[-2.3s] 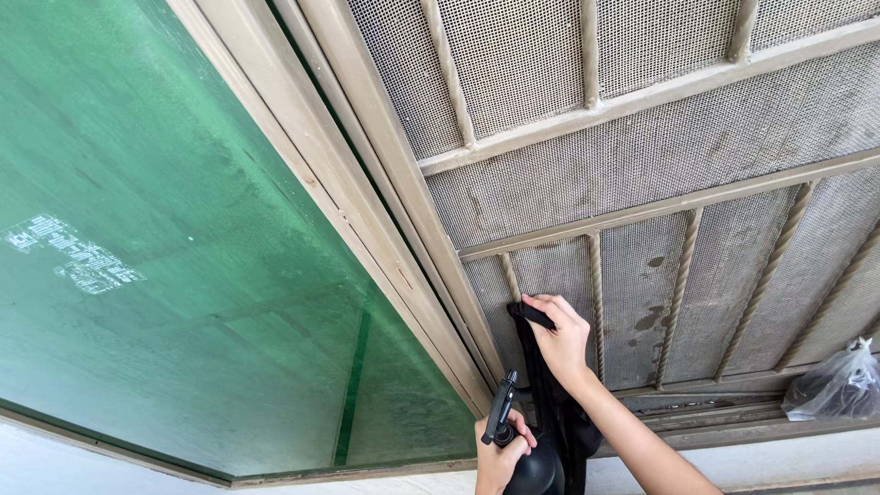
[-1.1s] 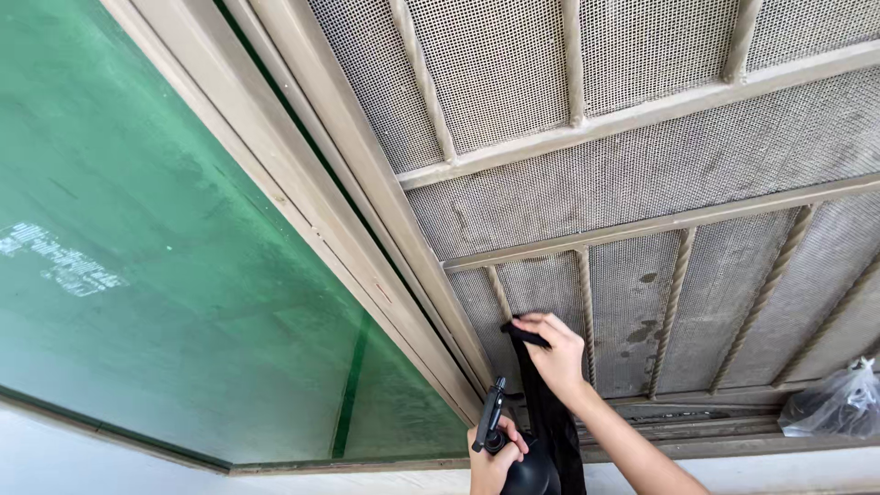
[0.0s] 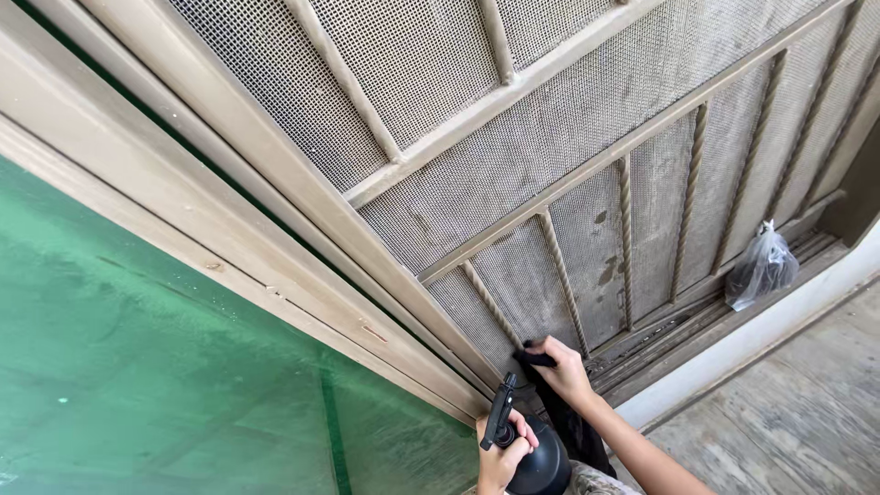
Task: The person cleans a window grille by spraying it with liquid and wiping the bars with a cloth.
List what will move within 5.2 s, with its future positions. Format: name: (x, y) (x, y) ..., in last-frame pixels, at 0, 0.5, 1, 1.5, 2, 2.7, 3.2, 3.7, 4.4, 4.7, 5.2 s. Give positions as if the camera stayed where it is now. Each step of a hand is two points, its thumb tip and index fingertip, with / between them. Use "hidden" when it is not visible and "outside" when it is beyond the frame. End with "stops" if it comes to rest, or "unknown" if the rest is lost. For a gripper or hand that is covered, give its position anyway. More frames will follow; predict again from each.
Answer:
black spray bottle: (528, 448) (520, 451) (518, 449) (516, 449) (517, 448) (541, 424) (602, 395) (649, 376) (669, 387) (674, 393) (723, 345)
long black cloth: (564, 412) (565, 434) (550, 435) (550, 410) (575, 424) (588, 422) (653, 396) (701, 336) (720, 296) (752, 259) (762, 258)
left hand: (525, 439)/(521, 433) (519, 444)/(516, 439) (516, 443)/(514, 438) (517, 445)/(514, 439) (520, 444)/(515, 440) (539, 423)/(535, 417) (600, 392)/(598, 386) (644, 375)/(641, 367) (666, 386)/(662, 381) (669, 390)/(664, 385) (696, 306)/(696, 294)
right hand: (530, 363)/(532, 349) (546, 393)/(547, 379) (539, 412)/(530, 398) (546, 407)/(538, 381) (531, 415)/(523, 401) (581, 392)/(562, 367) (648, 365)/(623, 334) (685, 295)/(680, 273) (701, 227)/(709, 214) (719, 135)/(733, 123) (737, 205)/(721, 188)

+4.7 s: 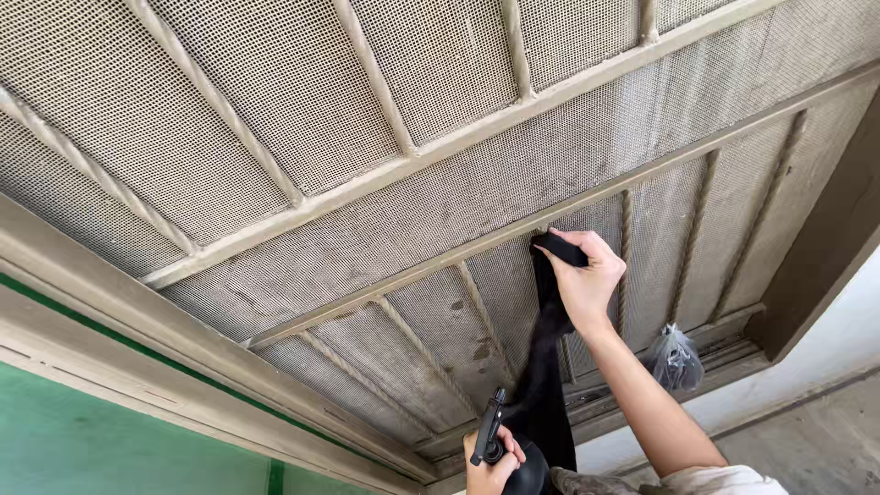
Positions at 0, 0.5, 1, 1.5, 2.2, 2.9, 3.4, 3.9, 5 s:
black spray bottle: (514, 456) (537, 427) (584, 410) (581, 423) (573, 422) (526, 405) (509, 408) (506, 417) (424, 444)
long black cloth: (546, 360) (578, 356) (610, 364) (610, 380) (719, 384) (599, 356) (599, 371) (608, 353) (435, 421)
left hand: (512, 454)/(508, 448) (526, 386)/(531, 374) (591, 353)/(584, 336) (593, 365)/(588, 359) (581, 374)/(584, 357) (531, 372)/(536, 366) (510, 375)/(514, 368) (505, 388)/(508, 381) (433, 430)/(436, 427)
right hand: (544, 243)/(556, 235) (571, 303)/(558, 286) (602, 364)/(582, 336) (615, 398)/(617, 345) (713, 169)/(707, 134) (602, 223)/(576, 202) (561, 242)/(570, 216) (619, 212)/(615, 198) (360, 335)/(333, 318)

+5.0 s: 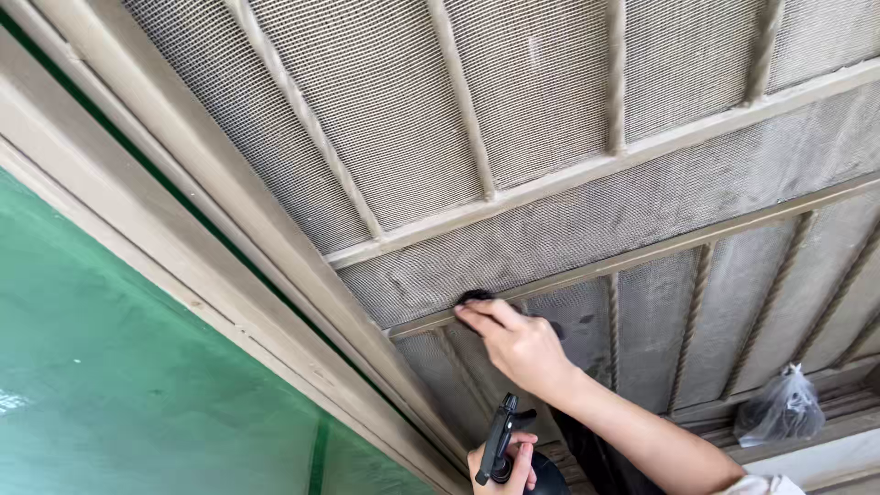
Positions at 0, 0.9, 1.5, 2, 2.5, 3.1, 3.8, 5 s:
black spray bottle: (517, 458) (524, 448) (626, 412) (695, 412) (693, 417) (684, 416) (695, 417) (671, 421)
long black cloth: (577, 433) (557, 393) (857, 385) outside outside outside outside outside
left hand: (527, 443)/(531, 441) (541, 442)/(545, 442) (647, 415)/(650, 413) (724, 417)/(725, 412) (726, 423)/(727, 416) (714, 419)/(714, 411) (716, 417)/(716, 408) (685, 416)/(680, 402)
right hand: (485, 329)/(461, 307) (537, 307)/(510, 285) (837, 233)/(814, 202) outside outside outside outside outside

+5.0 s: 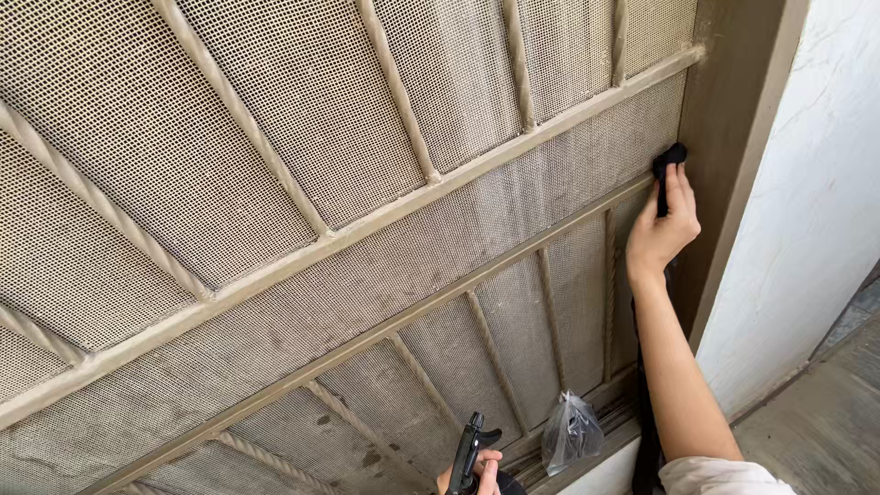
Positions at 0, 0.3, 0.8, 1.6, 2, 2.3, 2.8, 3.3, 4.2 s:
long black cloth: (645, 378) (627, 389) (572, 403) (657, 367) (657, 383) (642, 414) (634, 389) (621, 405) (642, 423)
left hand: (490, 459)/(486, 446) (488, 458)/(480, 441) (494, 447)/(485, 432) (496, 454)/(492, 447) (486, 458)/(484, 455) (486, 462)/(486, 457) (502, 458)/(504, 454) stops
right hand: (662, 185)/(673, 161) (613, 223)/(619, 193) (523, 287)/(499, 265) (643, 204)/(646, 188) (613, 235)/(626, 228) (602, 294)/(616, 291) (604, 250)/(622, 246) (603, 284)/(616, 277) (631, 313)/(641, 306)

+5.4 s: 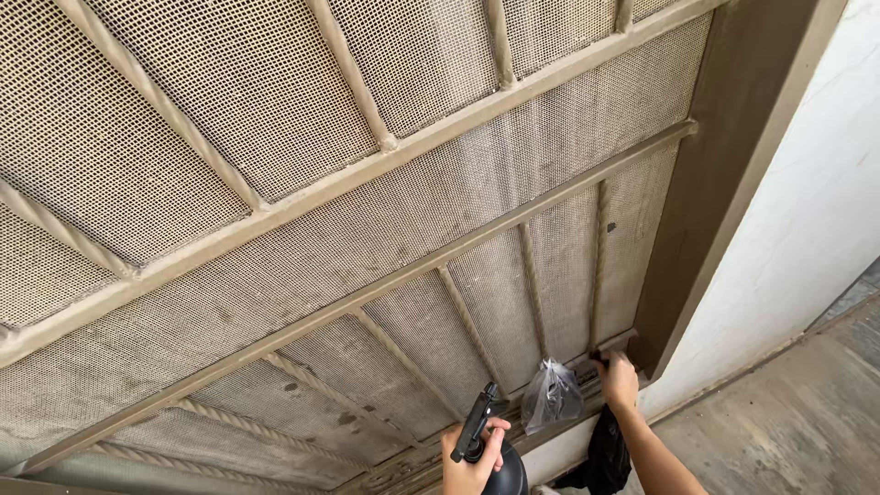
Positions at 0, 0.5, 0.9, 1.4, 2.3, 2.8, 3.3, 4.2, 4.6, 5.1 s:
black spray bottle: (492, 458) (495, 423) (506, 399) (511, 384) (507, 388) (503, 395) (494, 406) (474, 450) (471, 483) (458, 485)
long black cloth: (609, 443) (619, 420) (607, 421) (602, 414) (604, 415) (592, 423) (584, 431) (597, 450) (584, 469) (565, 460)
left hand: (499, 428)/(505, 427) (507, 409)/(511, 407) (516, 385)/(522, 383) (523, 365)/(528, 364) (521, 368)/(526, 368) (517, 371)/(523, 372) (507, 378)/(512, 377) (481, 419)/(486, 415) (473, 448)/(477, 443) (459, 449)/(464, 443)
right hand: (592, 357)/(602, 351) (624, 337)/(628, 327) (611, 354)/(610, 331) (610, 338)/(617, 327) (620, 341)/(620, 331) (582, 352)/(586, 341) (575, 355)/(576, 346) (577, 358)/(576, 355) (536, 396)/(538, 389) (543, 375)/(546, 369)

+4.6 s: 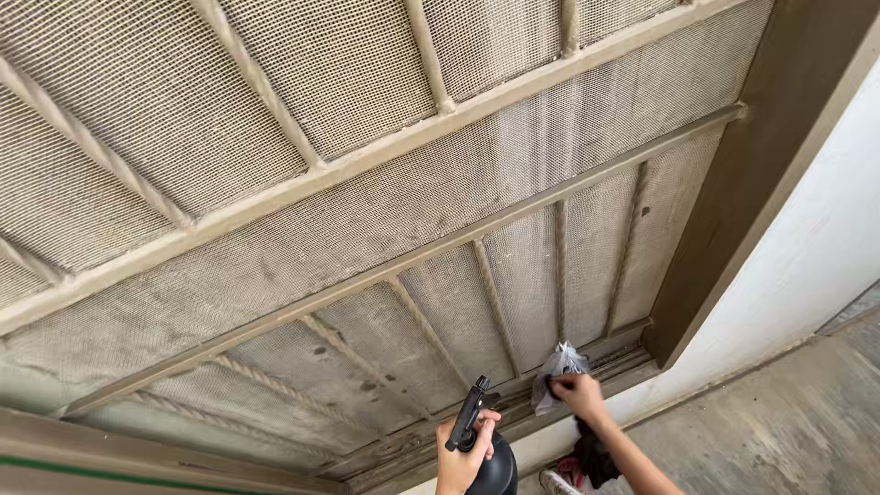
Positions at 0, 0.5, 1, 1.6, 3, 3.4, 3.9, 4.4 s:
black spray bottle: (487, 452) (474, 453) (476, 430) (487, 423) (442, 462) (397, 488) (420, 472) (475, 480)
long black cloth: (594, 451) (576, 441) (565, 444) (564, 440) (504, 468) (484, 467) outside outside
left hand: (491, 419)/(495, 415) (477, 420)/(482, 415) (483, 391)/(488, 388) (500, 398)/(501, 391) (462, 440)/(447, 437) (408, 457)/(395, 410) (416, 425)/(401, 408) (486, 439)/(448, 382)
right hand: (551, 378)/(553, 372) (559, 358)/(562, 352) (536, 359)/(540, 357) (551, 353)/(554, 347) (474, 401)/(486, 389) (483, 436)/(479, 408) (484, 434)/(465, 429) (486, 431)/(465, 414)

